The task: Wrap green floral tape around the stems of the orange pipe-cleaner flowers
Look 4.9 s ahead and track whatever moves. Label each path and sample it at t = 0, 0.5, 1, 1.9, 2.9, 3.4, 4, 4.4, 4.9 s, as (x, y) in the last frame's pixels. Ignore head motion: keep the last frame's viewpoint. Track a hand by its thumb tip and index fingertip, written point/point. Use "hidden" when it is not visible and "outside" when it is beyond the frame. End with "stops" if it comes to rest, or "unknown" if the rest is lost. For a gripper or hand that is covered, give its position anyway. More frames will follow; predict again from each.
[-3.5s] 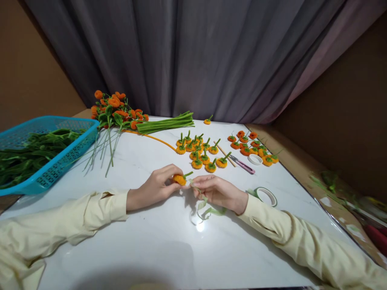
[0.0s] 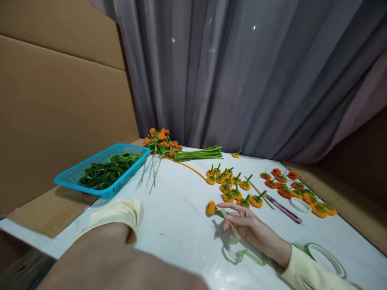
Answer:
orange pipe-cleaner flower: (212, 209) (216, 209) (218, 216) (222, 221) (224, 226) (228, 226) stops
strip of green floral tape: (241, 251) (253, 240) (250, 251) (240, 249) (242, 249) (242, 248) (243, 249) stops
right hand: (227, 216)/(218, 206) (255, 210)/(251, 210) (237, 224)/(234, 227) (231, 221)/(226, 227) (231, 223)/(226, 222) (233, 221)/(233, 224) stops

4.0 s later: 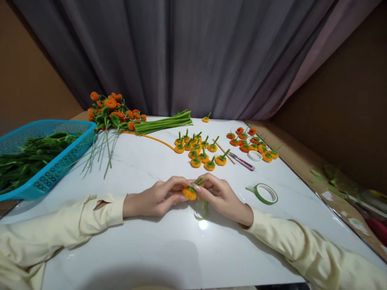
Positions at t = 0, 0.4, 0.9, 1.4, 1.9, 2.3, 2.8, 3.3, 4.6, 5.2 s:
left hand: (182, 197)/(192, 185) (184, 194)/(195, 185) (182, 197)/(192, 184) (183, 197)/(193, 187) (185, 195)/(194, 185) (187, 201)/(193, 191) (185, 201)/(192, 197) (184, 201)/(192, 197) (189, 193)/(190, 186) (190, 198)/(193, 194)
right hand: (195, 187)/(196, 189) (196, 185)/(196, 189) (194, 188)/(196, 188) (194, 188)/(196, 189) (195, 184)/(197, 185) (195, 187)/(197, 187) (196, 191)/(195, 188) (194, 193)/(193, 189) (200, 191)/(195, 193) (195, 195)/(195, 193)

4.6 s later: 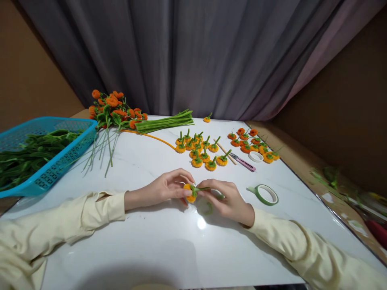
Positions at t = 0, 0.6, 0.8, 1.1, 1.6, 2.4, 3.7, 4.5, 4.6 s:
left hand: (191, 192)/(191, 186) (192, 198)/(194, 193) (192, 199)/(195, 191) (191, 199)/(192, 190) (188, 198)/(197, 193) (189, 195)/(196, 192) (192, 182)/(190, 185) stops

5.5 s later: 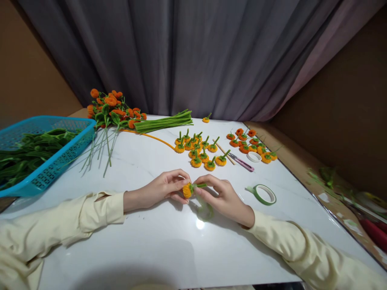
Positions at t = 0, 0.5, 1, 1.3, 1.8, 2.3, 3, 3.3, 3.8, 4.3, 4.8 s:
orange pipe-cleaner flower: (189, 191) (189, 190) (188, 191) (189, 192) (189, 197) (190, 198) (188, 197) (187, 200) (188, 197) (190, 202) (188, 199)
strip of green floral tape: (205, 210) (205, 210) (204, 210) (203, 210) (202, 211) (200, 211) (200, 212) (201, 213) (199, 212) (201, 219) (208, 222)
left hand: (191, 181)/(189, 184) (191, 181)/(189, 184) (191, 182)/(190, 185) (192, 183)/(190, 186) (194, 188)/(191, 192) (194, 189)/(192, 192) (191, 205)/(191, 198) (193, 197)/(192, 196) (195, 186)/(191, 199) (187, 207)/(197, 200) (184, 202)/(194, 197)
right hand: (197, 190)/(195, 188) (197, 189)/(195, 186) (197, 191)/(195, 188) (196, 191)/(195, 191) (201, 197)/(196, 204) (200, 196)/(198, 205) (202, 200)/(193, 199) (203, 205)/(194, 204) (202, 203)/(194, 201) (194, 203)/(195, 201) (198, 197)/(194, 198)

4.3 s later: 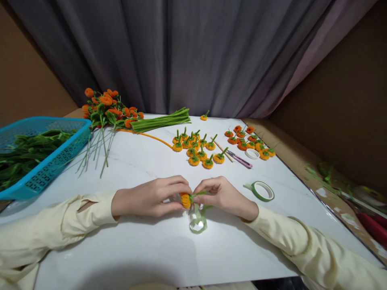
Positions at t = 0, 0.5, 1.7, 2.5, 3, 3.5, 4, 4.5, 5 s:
orange pipe-cleaner flower: (187, 201) (185, 198) (178, 171) (179, 171) (178, 169) (172, 177) (172, 176) (172, 187) (171, 180)
strip of green floral tape: (199, 217) (205, 220) (195, 194) (192, 185) (188, 193) (188, 193) (189, 195) (193, 200) (186, 188)
left hand: (184, 206)/(194, 198) (181, 201)/(191, 196) (181, 178)/(182, 173) (180, 165)/(180, 167) (179, 176)/(184, 168) (178, 178)/(179, 182) (178, 180)/(179, 183) (179, 182)/(179, 186) (179, 172)/(178, 174)
right hand: (191, 201)/(193, 200) (195, 196)/(192, 196) (186, 176)/(186, 177) (192, 175)/(183, 172) (181, 175)/(184, 176) (180, 179)/(179, 180) (175, 183)/(181, 181) (180, 186)/(182, 185) (189, 178)/(182, 180)

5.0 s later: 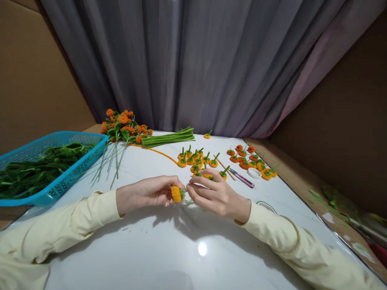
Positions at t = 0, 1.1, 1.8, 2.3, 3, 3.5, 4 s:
strip of green floral tape: (191, 203) (195, 212) (194, 203) (196, 212) (197, 209) (196, 207) (201, 213)
left hand: (185, 187)/(183, 189) (185, 198)/(184, 201) (187, 189)/(186, 198) (185, 199)/(185, 200) (186, 185)/(187, 200) (185, 190)/(185, 200) (184, 198)/(188, 197)
right hand: (194, 194)/(188, 195) (188, 199)/(187, 200) (194, 194)/(188, 196) (188, 197)/(188, 199) (189, 197)/(188, 198) stops

